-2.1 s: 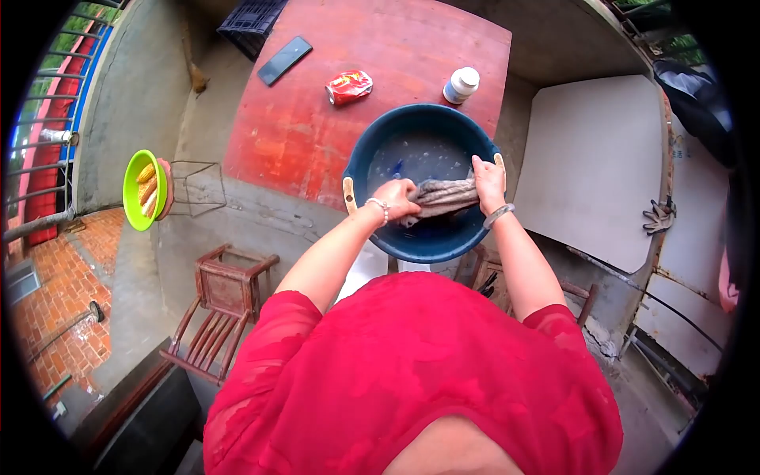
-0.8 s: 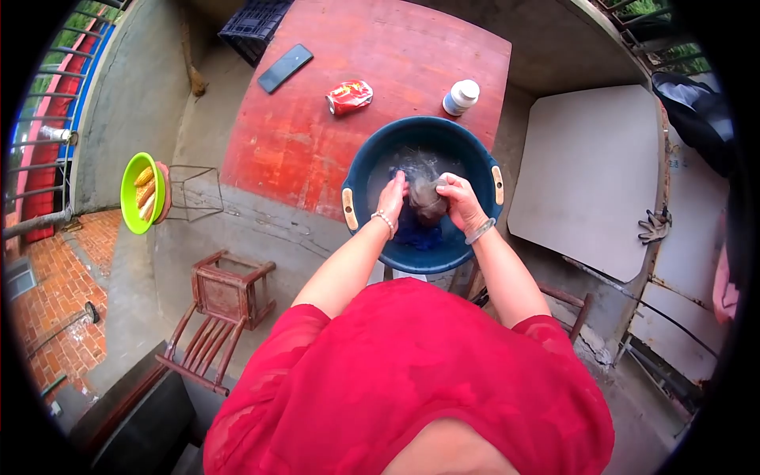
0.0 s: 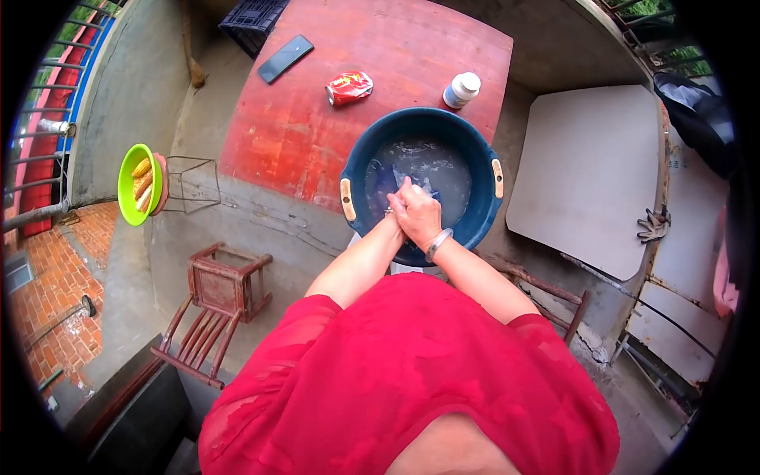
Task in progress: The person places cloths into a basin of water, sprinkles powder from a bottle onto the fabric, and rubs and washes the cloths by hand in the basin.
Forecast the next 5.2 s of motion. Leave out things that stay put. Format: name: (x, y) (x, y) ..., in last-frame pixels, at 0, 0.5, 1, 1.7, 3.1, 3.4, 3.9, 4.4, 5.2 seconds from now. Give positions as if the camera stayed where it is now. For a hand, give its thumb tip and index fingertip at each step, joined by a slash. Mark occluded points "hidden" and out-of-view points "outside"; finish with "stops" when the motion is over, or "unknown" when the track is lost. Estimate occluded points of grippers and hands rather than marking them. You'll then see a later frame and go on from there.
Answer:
gray cloth: (414, 205) (417, 210) (420, 214) (423, 197) (431, 212) (435, 203) (433, 230) (435, 230) (431, 205)
left hand: (414, 179)/(423, 181) (416, 182)/(426, 188) (414, 184)/(429, 193) (400, 174)/(420, 178) (421, 184)/(437, 190) (416, 180)/(433, 182) (425, 185)/(438, 192) (425, 183)/(438, 195) (430, 194)/(438, 187)
right hand: (391, 198)/(400, 201) (401, 196)/(407, 200) (421, 181)/(427, 188) (446, 194)/(436, 168) (434, 181)/(438, 185) (449, 189)/(447, 181) (425, 185)/(431, 194) (427, 185)/(434, 194) (450, 175)/(441, 171)

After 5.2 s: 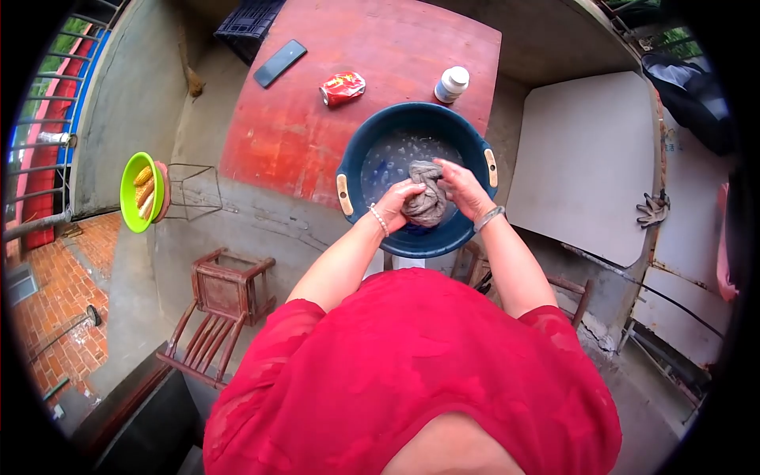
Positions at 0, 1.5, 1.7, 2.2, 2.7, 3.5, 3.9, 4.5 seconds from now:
gray cloth: (425, 196) hidden hidden (421, 212) (413, 153) (411, 184) hidden hidden
left hand: (424, 185)/(431, 179) (405, 172)/(413, 179) (405, 167)/(418, 172) (412, 174)/(426, 183) (395, 168)/(393, 169) (390, 157)/(411, 162) (387, 175)/(410, 176) (402, 174)/(412, 188)
right hand: (442, 165)/(434, 163) (384, 196)/(394, 197) (402, 170)/(409, 176) (411, 175)/(418, 185) (433, 175)/(428, 147) (416, 186)/(404, 180) (386, 198)/(390, 196) (396, 195)/(394, 191)

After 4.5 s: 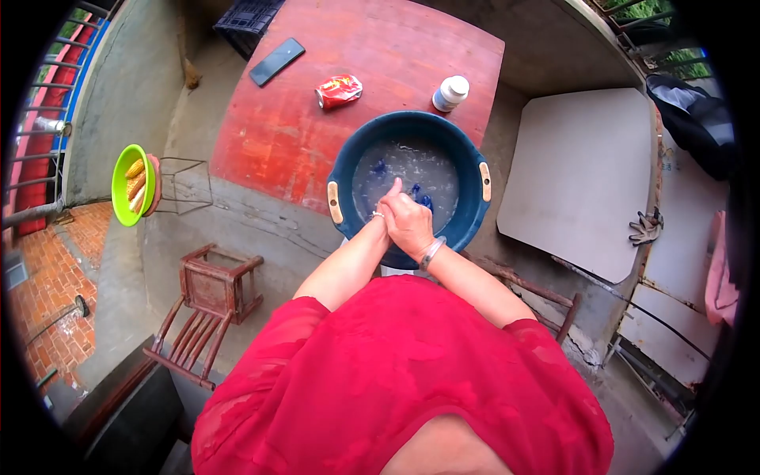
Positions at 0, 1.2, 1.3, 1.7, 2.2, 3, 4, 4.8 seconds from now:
gray cloth: hidden hidden (410, 204) (413, 213) (419, 208) (416, 191) (409, 206) (423, 191)
left hand: (395, 182)/(404, 197) (400, 177)/(414, 185) (401, 178)/(412, 183) (406, 183)/(417, 192) (415, 177)/(418, 182) (403, 173)/(425, 191) (404, 183)/(412, 179) (385, 173)/(394, 170)
right hand: (387, 206)/(386, 202) (400, 191)/(407, 193) (410, 184)/(417, 190) (413, 189)/(419, 194) (406, 219)/(422, 175) (394, 211)/(400, 222) (414, 207)/(414, 194) (461, 179)/(456, 178)

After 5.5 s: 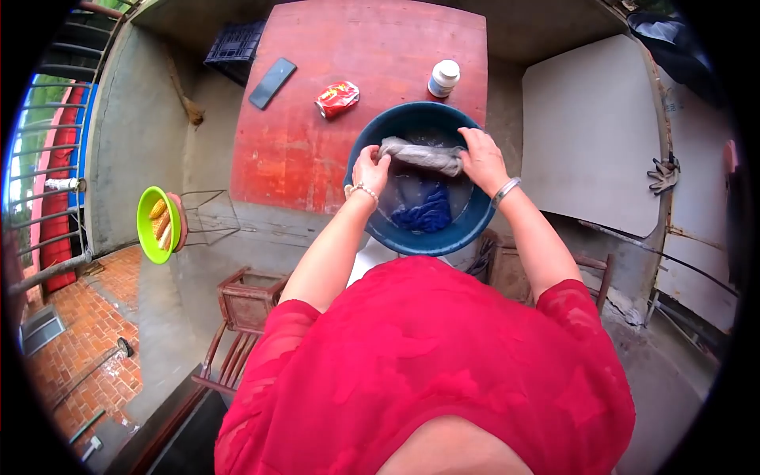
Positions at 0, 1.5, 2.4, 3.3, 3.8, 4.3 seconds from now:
gray cloth: (422, 157) (402, 182) (413, 202) (416, 197) (418, 194) (415, 178)
left hand: (386, 154)/(377, 148) (405, 152)/(418, 170) (411, 171)/(421, 179) (418, 167)/(426, 175) (406, 170)/(410, 156) (414, 152)/(423, 149)
right hand: (464, 151)/(462, 130) (373, 192)/(377, 183) (419, 171)/(421, 175) (414, 168)/(416, 175) (435, 201)/(429, 192) (421, 188)/(424, 187)

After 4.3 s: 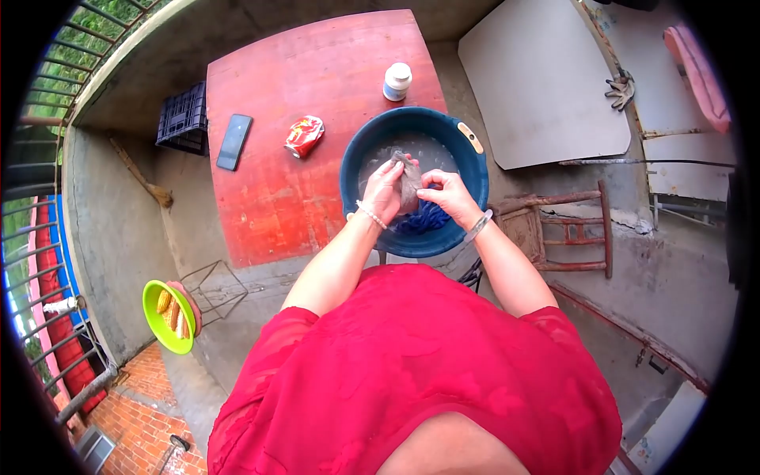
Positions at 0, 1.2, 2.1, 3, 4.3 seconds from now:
gray cloth: (408, 184) (397, 193) (421, 221) stops
white plastic bottle: (397, 83) (397, 83) (392, 80) (310, 228) (265, 256)
white bottle cap: (400, 72) (400, 72) (406, 69) (315, 217) (299, 183)
left hand: (401, 161)/(407, 155) (409, 181)/(413, 174) (390, 167)/(378, 147) (336, 247)/(325, 205) (292, 261)/(262, 242)
right hand: (419, 192)/(422, 190) (417, 107)/(412, 95) (400, 76)/(400, 60) (339, 219)/(307, 225) (306, 196)/(304, 191)

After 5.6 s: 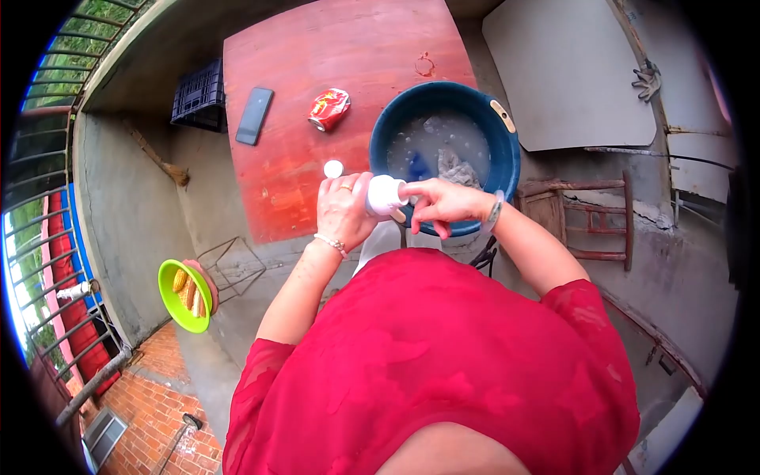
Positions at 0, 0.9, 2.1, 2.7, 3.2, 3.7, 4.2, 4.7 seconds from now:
gray cloth: (457, 170) (438, 189) (446, 168) hidden hidden (466, 187) (485, 171) (468, 190)
white plastic bottle: (381, 195) (301, 188) stops
left hand: (376, 206)/(372, 178) (315, 198)/(292, 185) (427, 131)/(438, 141) (427, 141)/(442, 152) (436, 148)/(452, 157) (437, 142)/(449, 158) (460, 158)/(456, 165) (450, 148)/(467, 156)
right hand: (421, 215)/(403, 206) (465, 184)/(468, 176) (444, 148)/(440, 144) (431, 165)/(433, 148) (447, 156)/(453, 167) (462, 151)/(463, 163) (502, 148)/(498, 147) (465, 141)/(466, 154)

